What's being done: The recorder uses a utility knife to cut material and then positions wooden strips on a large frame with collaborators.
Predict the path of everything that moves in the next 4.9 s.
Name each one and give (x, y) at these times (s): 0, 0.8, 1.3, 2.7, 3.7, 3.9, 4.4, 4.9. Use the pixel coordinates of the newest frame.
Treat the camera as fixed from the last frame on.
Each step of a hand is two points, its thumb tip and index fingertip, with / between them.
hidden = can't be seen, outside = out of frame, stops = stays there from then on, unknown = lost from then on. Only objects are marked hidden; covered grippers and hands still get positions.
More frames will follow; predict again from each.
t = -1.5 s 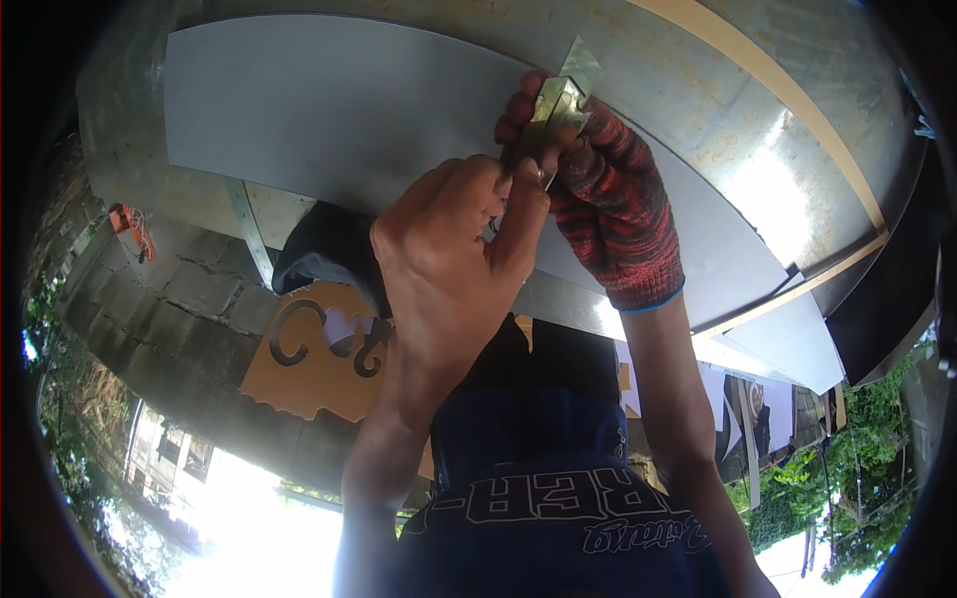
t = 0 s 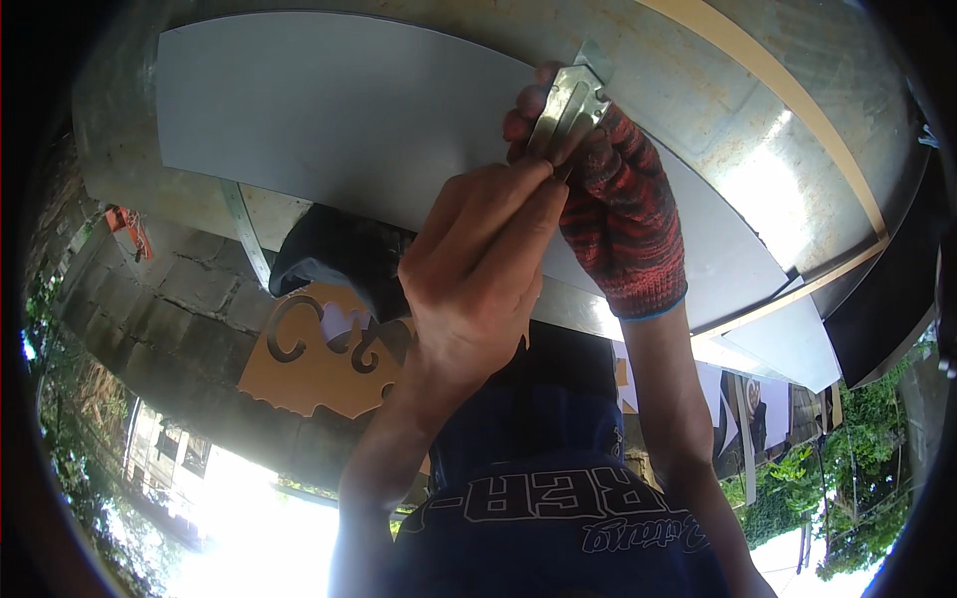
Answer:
metal utility knife: (562, 120) (560, 122) (577, 122) (632, 112) outside outside outside outside
left hand: (528, 199)/(553, 179) (533, 199)/(520, 168) (543, 187)/(530, 174) (578, 191)/(557, 209) (363, 68)/outside (365, 51)/outside (370, 88)/outside (368, 87)/outside
right hand: (600, 142)/(542, 82) (603, 139)/(542, 79) (613, 142)/(554, 75) (681, 112)/(620, 58) outside outside outside outside

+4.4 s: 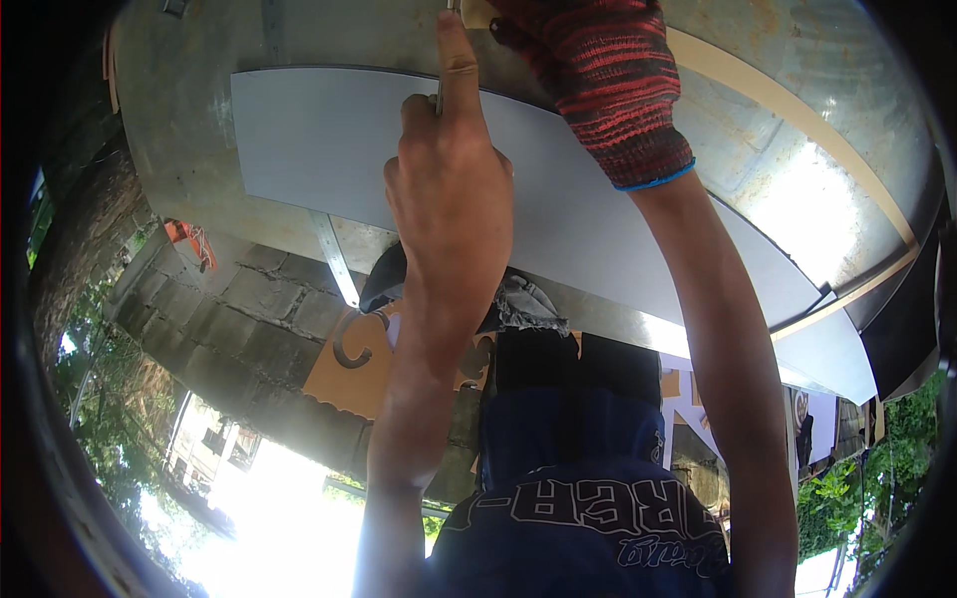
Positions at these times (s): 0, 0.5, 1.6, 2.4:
metal utility knife: (446, 45) (455, 30) (444, 31) (456, 27)
left hand: (453, 137)/(464, 20) (451, 136)/(446, 27) (430, 125)/(436, 32) (437, 112)/(436, 1)

